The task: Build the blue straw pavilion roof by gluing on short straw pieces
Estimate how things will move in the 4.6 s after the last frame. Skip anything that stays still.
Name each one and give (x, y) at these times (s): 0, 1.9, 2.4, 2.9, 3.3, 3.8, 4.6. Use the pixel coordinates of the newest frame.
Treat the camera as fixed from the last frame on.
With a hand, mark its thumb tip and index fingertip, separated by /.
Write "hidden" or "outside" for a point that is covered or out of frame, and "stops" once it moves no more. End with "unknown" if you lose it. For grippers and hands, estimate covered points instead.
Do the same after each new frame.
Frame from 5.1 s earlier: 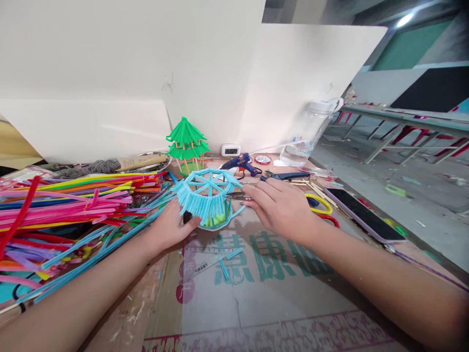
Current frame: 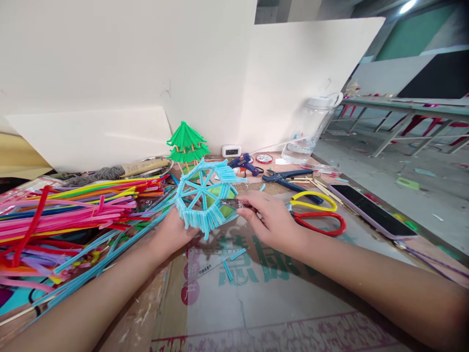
right hand: (238, 209)/(233, 203) (239, 212)/(232, 206) (238, 214)/(233, 205) (242, 208)/(237, 197) (245, 206)/(240, 194) stops

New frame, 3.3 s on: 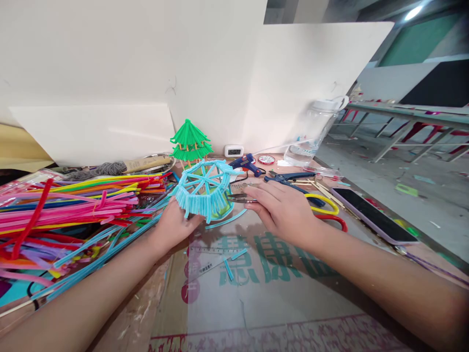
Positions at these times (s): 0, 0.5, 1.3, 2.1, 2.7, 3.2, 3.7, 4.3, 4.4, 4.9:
small metal snips: (241, 198) (241, 197) (241, 196) (262, 183) (251, 191) (254, 191) (271, 189) stops
dark blue hot glue gun: (246, 163) (246, 163) (246, 163) (246, 163) (246, 163) (246, 163) (246, 163) (245, 164) (247, 163) (279, 150)
left hand: (205, 211)/(207, 201) (200, 210)/(201, 200) (201, 211)/(203, 193) (197, 203)/(196, 190) (199, 206)/(200, 185) (201, 208)/(202, 201) (201, 207)/(202, 203) (198, 207)/(204, 199) (198, 208)/(204, 201) (202, 207)/(201, 203)
right hand: (248, 206)/(243, 194) (250, 203)/(245, 190) (249, 204)/(244, 193) (266, 184)/(261, 174) (254, 194)/(250, 191) (254, 194)/(251, 192) (270, 177)/(269, 179) (245, 174)/(247, 168) (249, 172)/(250, 168) (267, 167)/(268, 170)

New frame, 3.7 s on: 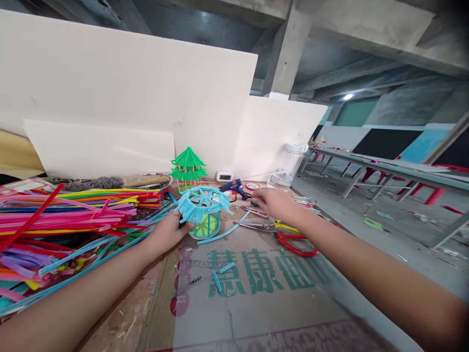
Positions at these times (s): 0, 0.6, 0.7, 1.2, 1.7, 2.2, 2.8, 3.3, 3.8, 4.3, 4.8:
dark blue hot glue gun: (234, 188) (234, 188) (236, 187) (260, 177) (249, 213) stops
right hand: (255, 199)/(255, 201) (234, 197)/(237, 192) (238, 195)/(238, 192) (253, 189)/(254, 193) (240, 223)/(242, 225) (237, 226)/(248, 228) (237, 226)/(242, 224) (239, 223)/(242, 221) (239, 222)/(250, 223) (240, 222)/(240, 223) (240, 223)/(238, 223)

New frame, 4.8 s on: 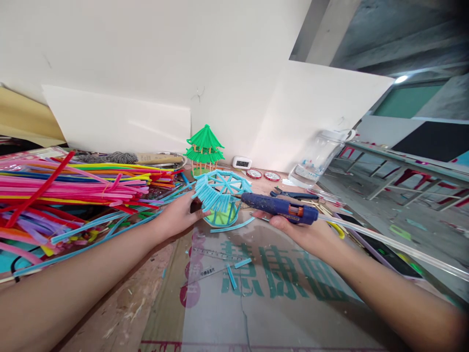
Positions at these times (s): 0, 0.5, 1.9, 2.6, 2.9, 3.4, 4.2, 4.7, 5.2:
dark blue hot glue gun: (281, 207) (282, 208) (279, 209) (279, 209) (280, 208) (279, 210) (292, 203) (285, 168) (254, 175)
right hand: (266, 216)/(262, 216) (265, 216)/(270, 217) (261, 218)/(263, 218) (264, 217)/(275, 227) (264, 217)/(273, 226) (262, 218)/(279, 228) (274, 208)/(282, 225) (276, 172)/(274, 181) (248, 180)/(253, 184)

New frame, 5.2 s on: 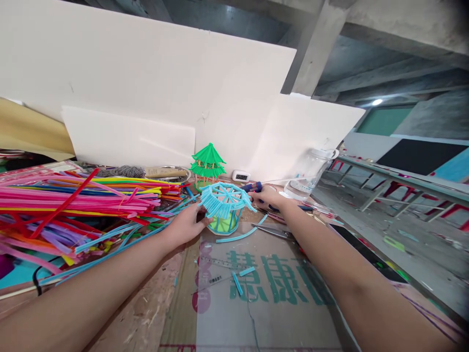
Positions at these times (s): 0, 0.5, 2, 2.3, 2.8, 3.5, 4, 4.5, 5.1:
short blue straw piece: (247, 271) (247, 271) (244, 210) (243, 210) (239, 213) (239, 213) (236, 216) stops
right hand: (248, 193)/(253, 197) (256, 196)/(256, 190) (246, 216)/(246, 216) (244, 216)/(246, 225) (240, 217)/(240, 228) (243, 217)/(243, 232) (247, 226)/(235, 214) (244, 219)/(248, 235) (239, 222)/(245, 240)

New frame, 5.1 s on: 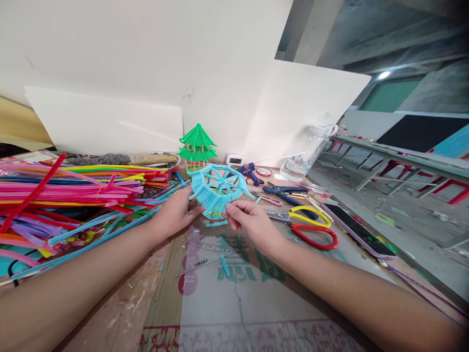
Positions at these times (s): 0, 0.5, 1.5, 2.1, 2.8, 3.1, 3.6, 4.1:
short blue straw piece: (225, 267) (225, 267) (225, 267) (225, 267) (225, 267) (225, 267) (226, 271) (227, 235)
right hand: (225, 205)/(232, 223) (233, 208)/(235, 206) (228, 218)/(229, 190) (230, 213)/(228, 193) (232, 212)/(229, 194) (230, 219)/(224, 199) (218, 269)/(235, 258) (238, 239)/(235, 240)

